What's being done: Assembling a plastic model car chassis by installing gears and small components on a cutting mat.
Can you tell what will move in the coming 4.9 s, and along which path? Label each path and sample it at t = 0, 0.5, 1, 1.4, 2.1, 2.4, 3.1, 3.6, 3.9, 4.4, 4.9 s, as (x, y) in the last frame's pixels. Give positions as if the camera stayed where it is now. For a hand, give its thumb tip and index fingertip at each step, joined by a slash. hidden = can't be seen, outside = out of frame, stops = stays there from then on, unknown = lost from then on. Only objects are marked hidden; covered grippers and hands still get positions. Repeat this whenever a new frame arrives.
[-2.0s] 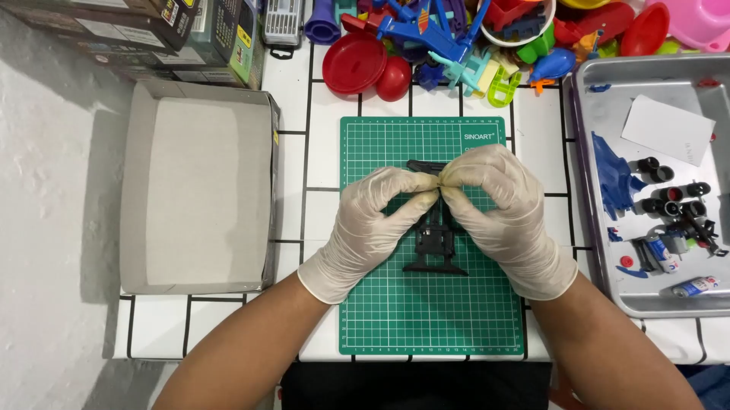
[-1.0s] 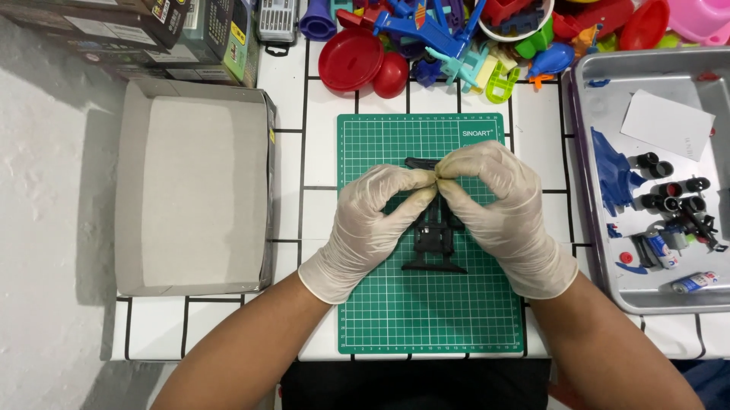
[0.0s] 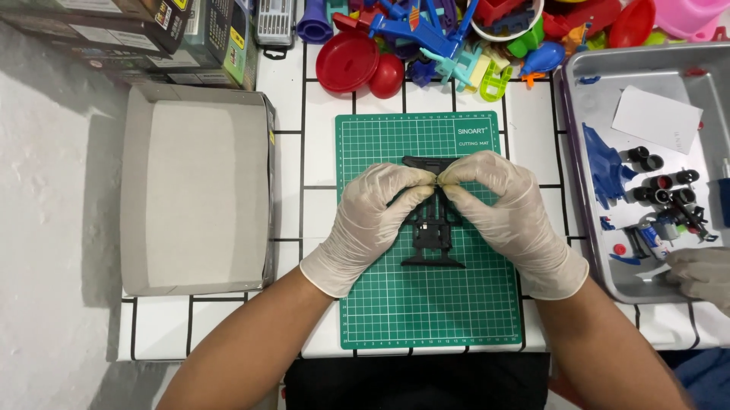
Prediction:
left hand: (433, 187)/(433, 181) (434, 186)/(433, 180) (411, 168)/(416, 165) (414, 177)/(418, 173) (419, 192)/(422, 181) (420, 191)/(424, 179) (419, 193)/(426, 181) (406, 179)/(422, 152) (416, 180)/(428, 169) (432, 213)/(429, 131) (428, 214)/(436, 141)
right hand: (442, 188)/(442, 184) (441, 187)/(443, 183) (440, 183)/(444, 185) (440, 186)/(442, 187) (441, 184)/(441, 183) (456, 178)/(452, 167) (441, 184)/(447, 164) (471, 168)/(467, 134) (482, 166)/(490, 119) (476, 157)/(507, 113) (487, 163)/(476, 142)

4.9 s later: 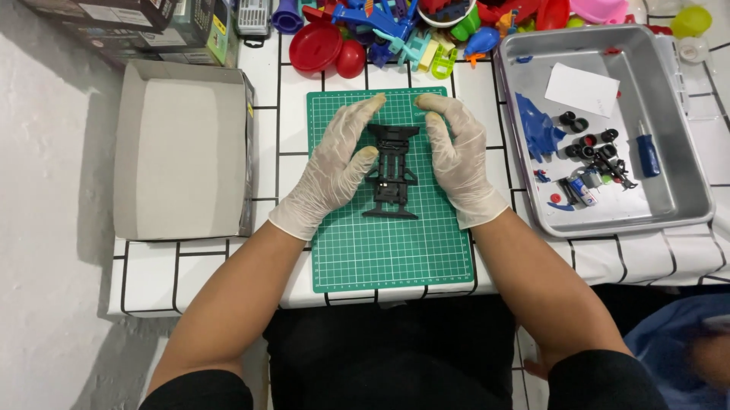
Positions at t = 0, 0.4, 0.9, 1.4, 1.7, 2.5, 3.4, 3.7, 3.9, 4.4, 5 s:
small copper contact strip: hidden hidden hidden hidden hidden hidden hidden hidden (610, 156) (577, 110) (385, 124)
left hand: (376, 151)/(385, 97) (373, 150)/(380, 97) (368, 140)/(383, 98) (369, 142)/(391, 112) (367, 138)/(390, 113) (370, 139)/(390, 122) (367, 135)/(387, 122) (366, 136)/(387, 124) (366, 136)/(387, 124) (378, 141)/(390, 121) (376, 137)/(375, 118)
right hand: (429, 115)/(420, 100) (491, 101)/(488, 68) (584, 212)/(557, 189) unknown

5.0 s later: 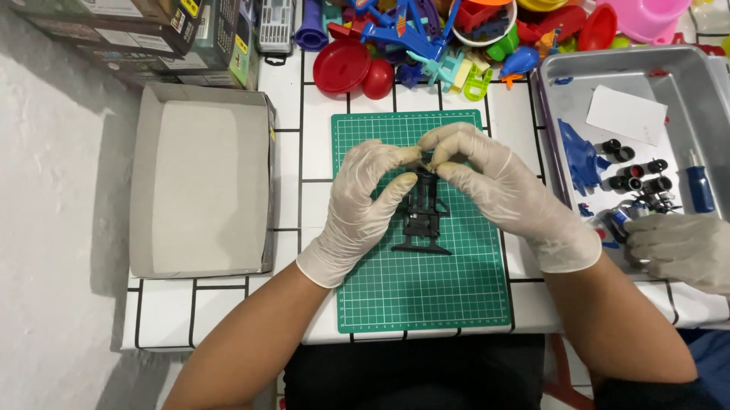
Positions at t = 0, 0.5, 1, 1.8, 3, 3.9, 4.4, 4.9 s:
small copper contact strip: (427, 163) (424, 163) (423, 167) (427, 167) (429, 212) stops
left hand: (417, 176)/(415, 155) (409, 166)/(412, 164) (418, 172)/(417, 156) (416, 167)/(417, 162) (401, 214)/(397, 201) (398, 211)/(395, 205) stops
right hand: (443, 167)/(432, 168) (437, 170)/(436, 153) (424, 175)/(426, 170) (433, 166)/(436, 157) (434, 219)/(433, 214) (432, 212)/(432, 211) (431, 220)/(428, 214) (433, 213)/(431, 199)

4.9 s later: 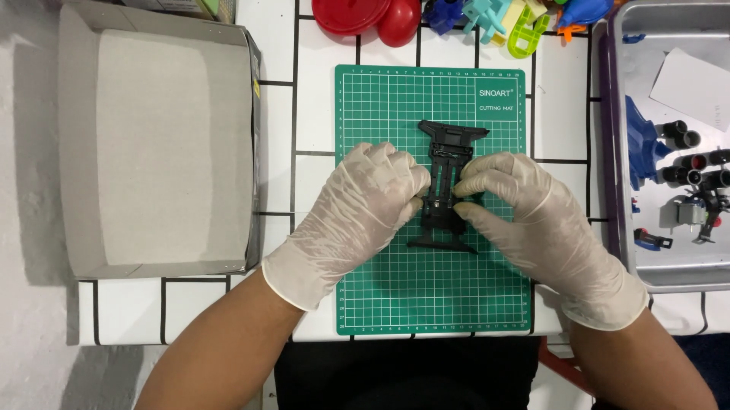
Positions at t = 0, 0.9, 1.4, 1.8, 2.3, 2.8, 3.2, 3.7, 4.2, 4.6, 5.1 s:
left hand: (413, 193)/(413, 191) (415, 198)/(413, 192) (412, 196)/(414, 190) (416, 202)/(416, 196) (421, 202)/(416, 196) (422, 202)/(418, 194) (421, 202)/(418, 195) (422, 199)/(417, 197) (424, 201)/(417, 198) (426, 205)/(418, 203) (428, 193)/(441, 163)
right hand: (458, 207)/(459, 191) (456, 218)/(458, 188) (473, 201)/(474, 172) (503, 177)/(480, 169) (491, 185)/(461, 199) (489, 188)/(461, 202) (464, 183)/(446, 194) (458, 190)/(444, 201) (514, 181)/(485, 157) (506, 178)/(501, 137) (498, 180)/(487, 148)

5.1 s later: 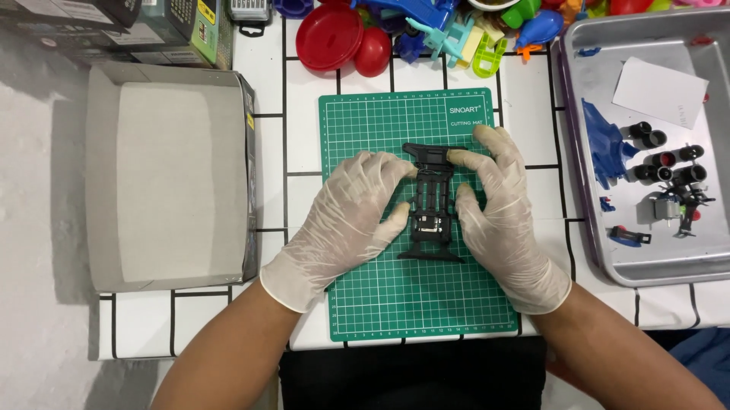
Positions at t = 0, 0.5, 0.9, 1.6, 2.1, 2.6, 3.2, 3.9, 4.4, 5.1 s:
small gray motor: (665, 208) (665, 208) (665, 208) (665, 208) (665, 208) (665, 208) (665, 208) (678, 232) (685, 240) (685, 240)
left hand: (404, 203)/(412, 174) (406, 200)/(432, 169) (416, 202)/(431, 174) (414, 194)/(431, 166) (436, 220)/(408, 112) (433, 242)/(398, 107) (391, 184)/(402, 147) (394, 174)/(402, 153) (392, 172)/(400, 155) (388, 171)/(397, 154)
right hand: (469, 187)/(453, 159) (467, 190)/(455, 158) (469, 190)/(457, 158) (470, 190)/(454, 158) (467, 182)/(477, 149) (478, 181)/(561, 117) outside (679, 239)/(692, 227) (684, 199)/(685, 171) (671, 176)/(671, 168)

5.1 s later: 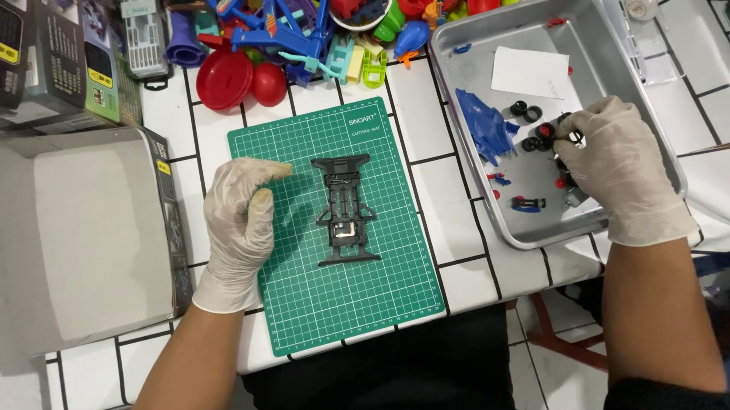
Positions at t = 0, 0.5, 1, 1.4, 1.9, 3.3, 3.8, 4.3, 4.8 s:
tiny dark gear piece: hidden (561, 140) (347, 207) (320, 191) (331, 160) (336, 172) stops
left hand: (263, 191)/(285, 174) (268, 198)/(284, 177) (323, 221)/(321, 195) (308, 193)/(307, 188) (329, 164)/(326, 156) (331, 191)/(329, 165) (340, 203)/(329, 162) (343, 206)/(329, 157) (340, 204)/(326, 151)
right hand: (563, 144)/(562, 137) (563, 150)/(568, 141) (357, 219)/(355, 212) (329, 200)/(318, 186) (333, 168)/(337, 156) (346, 172)/(342, 167) (344, 176)/(343, 170) (344, 173)/(342, 169) (341, 177)/(337, 174)

